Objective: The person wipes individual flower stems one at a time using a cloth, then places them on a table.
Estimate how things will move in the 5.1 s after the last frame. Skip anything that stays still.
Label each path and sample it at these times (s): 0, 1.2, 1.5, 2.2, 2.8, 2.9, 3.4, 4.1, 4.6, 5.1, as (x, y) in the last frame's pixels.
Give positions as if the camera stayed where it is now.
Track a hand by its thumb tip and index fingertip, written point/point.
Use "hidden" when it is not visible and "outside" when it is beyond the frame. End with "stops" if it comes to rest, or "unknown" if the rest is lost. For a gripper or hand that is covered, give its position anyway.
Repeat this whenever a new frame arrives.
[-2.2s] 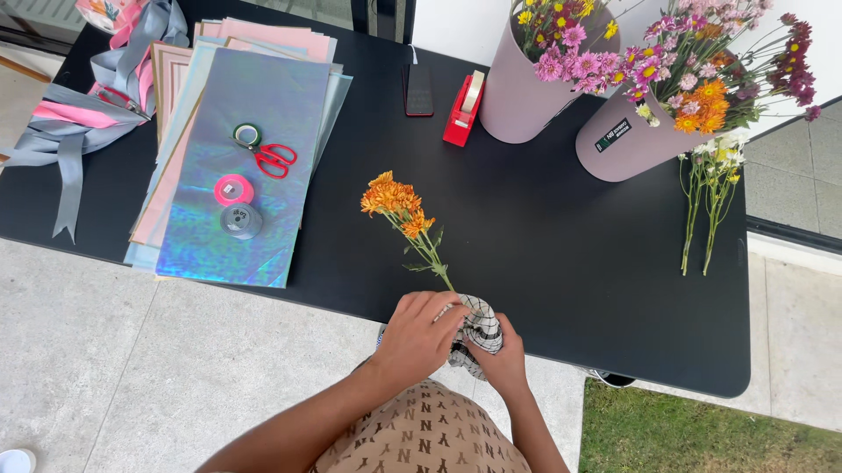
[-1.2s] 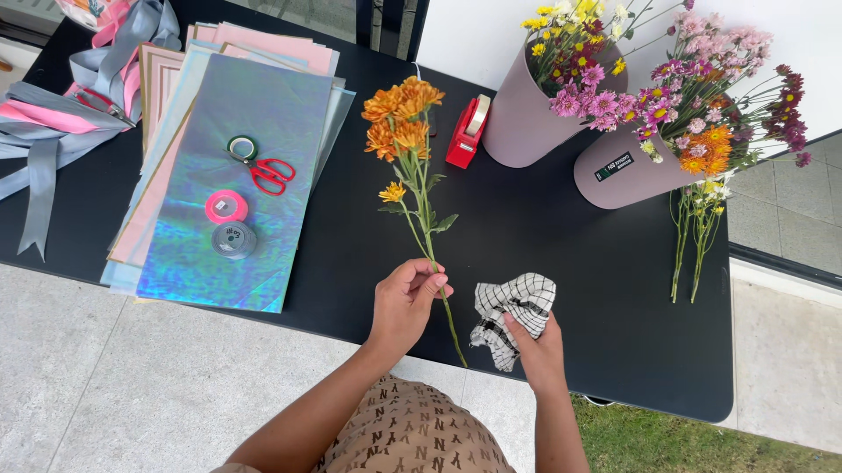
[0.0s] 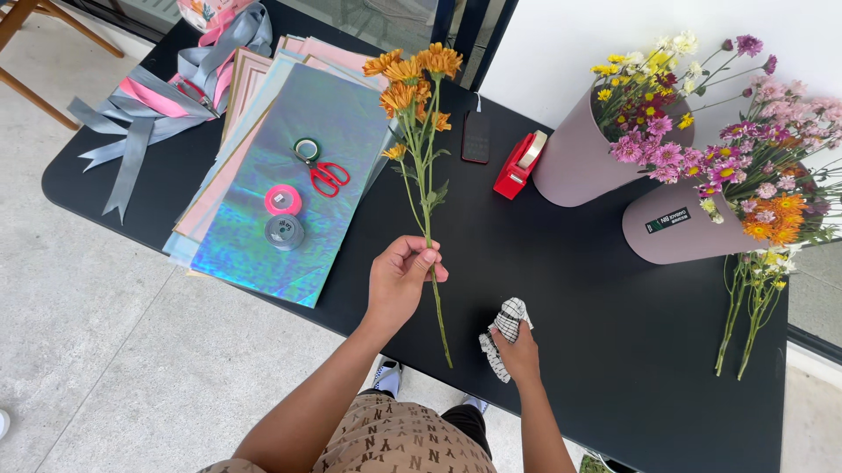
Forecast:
orange chrysanthemum stem: (424, 191) (495, 216) (501, 216) (491, 223) (460, 229) (460, 230) (457, 233) (455, 231) (463, 242) (463, 240)
black-and-white checked cloth: (505, 332) (526, 315) stops
left hand: (430, 250)/(438, 250) (476, 282)/(480, 279) (478, 283)/(481, 279) (461, 290)/(466, 287) (455, 289)/(452, 287) (455, 288)/(452, 286) (445, 294)/(441, 290) (456, 300)/(449, 297) stops
right hand: (492, 327)/(524, 321) (488, 254)/(478, 258) (479, 272)/(480, 267) (469, 281)/(470, 279) (456, 279)/(459, 275) (456, 275)/(459, 274) (450, 283)/(452, 286) (465, 293)/(457, 292) (462, 294)/(459, 298) (459, 289)/(459, 292)

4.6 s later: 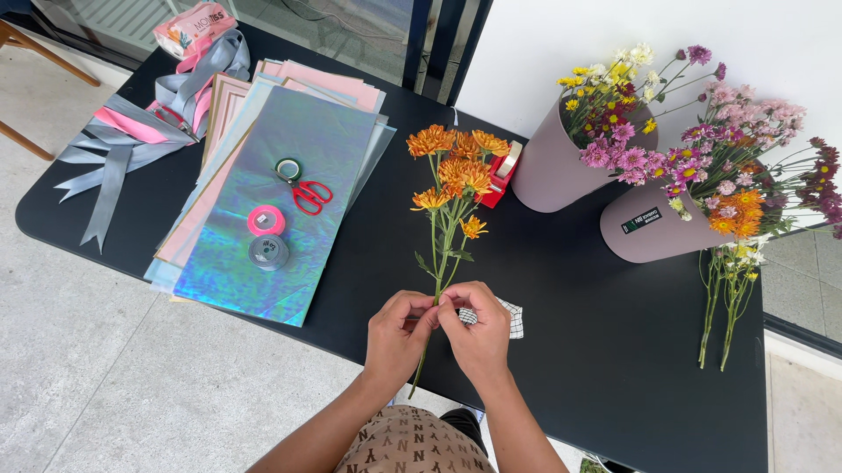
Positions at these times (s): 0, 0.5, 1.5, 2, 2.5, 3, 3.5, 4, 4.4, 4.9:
orange chrysanthemum stem: (443, 250) (443, 248) (454, 243) (452, 239) (430, 224) (423, 232) (371, 229) (318, 259) (320, 270) (351, 302)
black-and-white checked cloth: (510, 321) (510, 321) (510, 321) (510, 321) (510, 321) (510, 321) (483, 318) (373, 314) (439, 312) (455, 350)
left hand: (439, 310)/(438, 307) (440, 309)/(437, 308) (443, 305)/(442, 301) (438, 296)/(442, 292) (429, 265)/(438, 259) (431, 268)/(442, 263) (379, 264)/(393, 259) (335, 291)/(347, 286) (342, 299)/(353, 292) (379, 333)/(386, 321)
right hand: (446, 301)/(443, 305) (442, 295)/(442, 298) (446, 289)/(444, 294) (461, 286)/(455, 279) (442, 285)/(437, 271) (444, 292)/(442, 274) (452, 334)/(482, 308) (378, 352)/(362, 323) (441, 344)/(433, 314) (460, 352)/(450, 323)

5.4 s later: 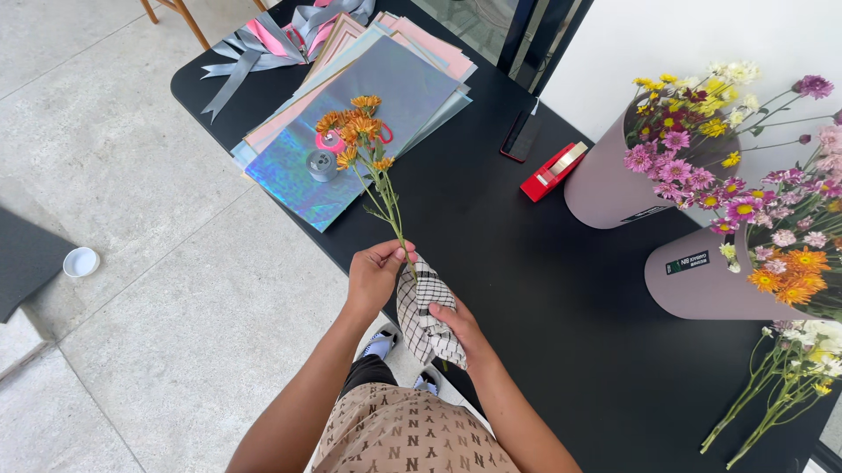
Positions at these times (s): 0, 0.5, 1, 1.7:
orange chrysanthemum stem: (392, 217) (392, 200) (409, 216) (434, 213)
black-and-white checked cloth: (429, 315) (495, 362) (571, 398) (556, 359)
right hand: (429, 307)/(432, 279) (478, 347)/(477, 332) (546, 395)/(567, 383) (529, 385)/(553, 378)

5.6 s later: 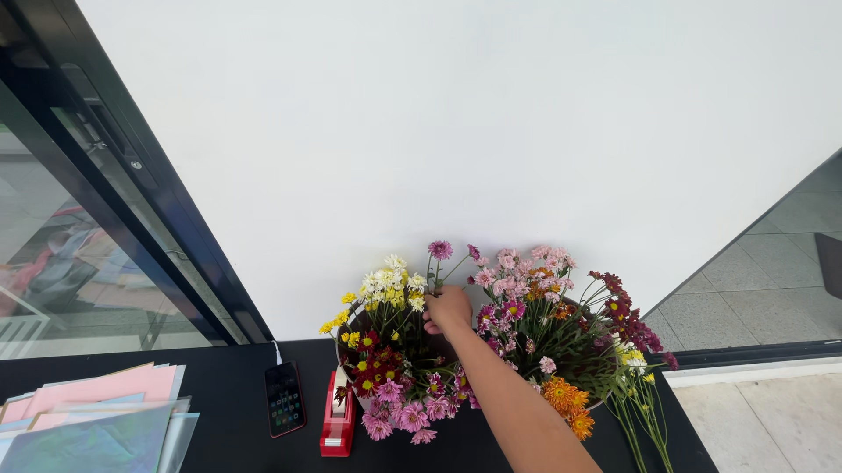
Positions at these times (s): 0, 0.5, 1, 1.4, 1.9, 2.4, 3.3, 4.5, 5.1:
purple chrysanthemum stem: (438, 280) (447, 281) (520, 348) (562, 457) outside outside (410, 450) outside outside
right hand: (426, 299)/(435, 296) (441, 291)/(434, 298) (513, 360)/(500, 376) outside/(560, 463) outside outside (458, 394)/(417, 345) (481, 449)/(447, 410) outside

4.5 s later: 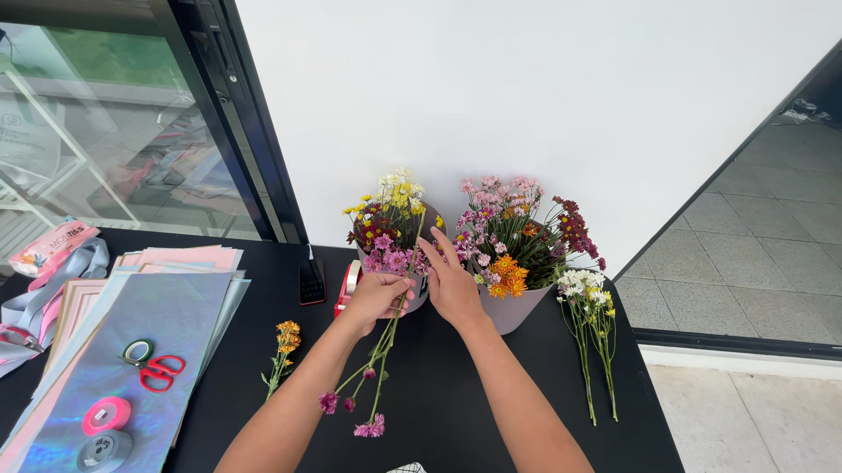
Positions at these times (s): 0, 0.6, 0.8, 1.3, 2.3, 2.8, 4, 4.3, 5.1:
purple chrysanthemum stem: (395, 319) outside outside outside outside outside outside outside outside
left hand: (410, 280)/(413, 283) (397, 458)/(404, 469) outside outside outside outside outside outside outside
right hand: (436, 271)/(416, 240) (406, 445)/(406, 427) outside outside outside outside outside outside outside

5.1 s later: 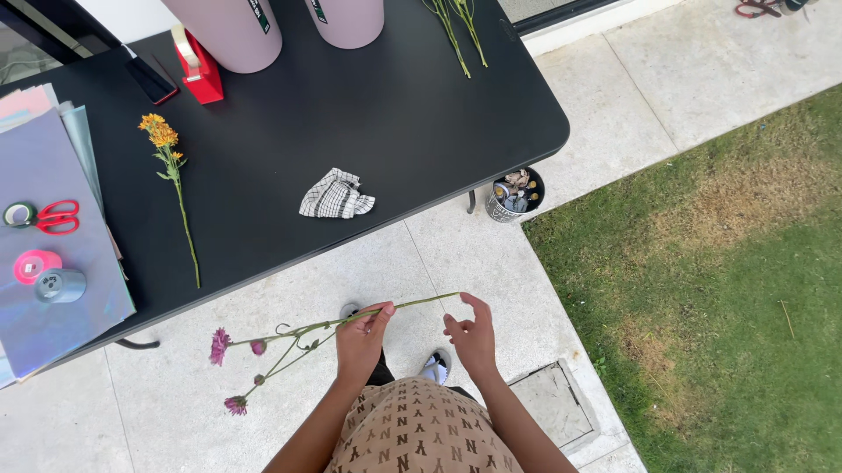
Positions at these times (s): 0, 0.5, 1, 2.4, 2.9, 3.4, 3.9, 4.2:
black-and-white checked cloth: (334, 196) (334, 196) (334, 196) (334, 196) (334, 196) (332, 192) (264, 261) (215, 299)
purple chrysanthemum stem: (339, 322) (295, 277) (247, 252) (243, 291) (274, 315) (203, 357) (207, 341) (203, 323)
left hand: (391, 309)/(391, 304) (347, 264)/(347, 263) (295, 242)/(302, 246) (287, 250)/(267, 242) (285, 310)/(288, 308) (216, 353)/(222, 344) (217, 337)/(223, 331) (236, 330)/(234, 321)
right hand: (447, 319)/(463, 295) (396, 292)/(399, 250) (333, 269)/(335, 235) (293, 247)/(293, 253) (290, 256)/(286, 261) (320, 229)/(313, 198) (250, 216)/(253, 232) (188, 279)/(185, 285)

